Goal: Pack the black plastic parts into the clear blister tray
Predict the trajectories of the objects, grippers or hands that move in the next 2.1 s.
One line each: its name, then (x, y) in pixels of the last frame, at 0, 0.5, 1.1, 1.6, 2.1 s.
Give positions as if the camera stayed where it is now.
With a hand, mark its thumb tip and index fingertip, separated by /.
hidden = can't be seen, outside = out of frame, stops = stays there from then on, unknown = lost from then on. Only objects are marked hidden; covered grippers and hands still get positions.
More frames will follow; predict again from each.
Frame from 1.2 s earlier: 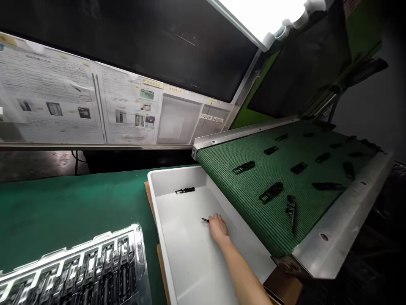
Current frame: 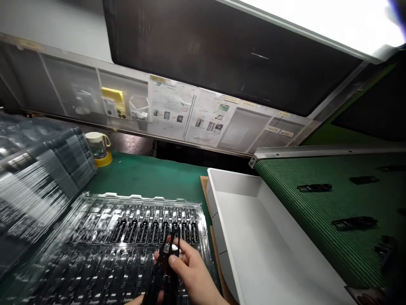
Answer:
pair of black plastic parts: (165, 269) (128, 298) (127, 298) (128, 296) (78, 219)
right hand: (170, 254)/(166, 241) (150, 262)/(149, 245) (151, 262)/(149, 247) (148, 262)/(145, 249) (159, 271)/(157, 260)

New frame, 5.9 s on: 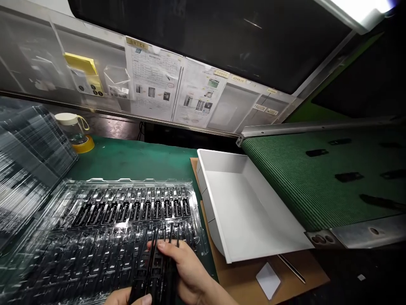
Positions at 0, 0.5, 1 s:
bunch of three black plastic parts: (155, 273) (154, 286) (147, 275)
right hand: (160, 241)/(150, 241) (158, 240)/(148, 242) (159, 232)/(147, 235)

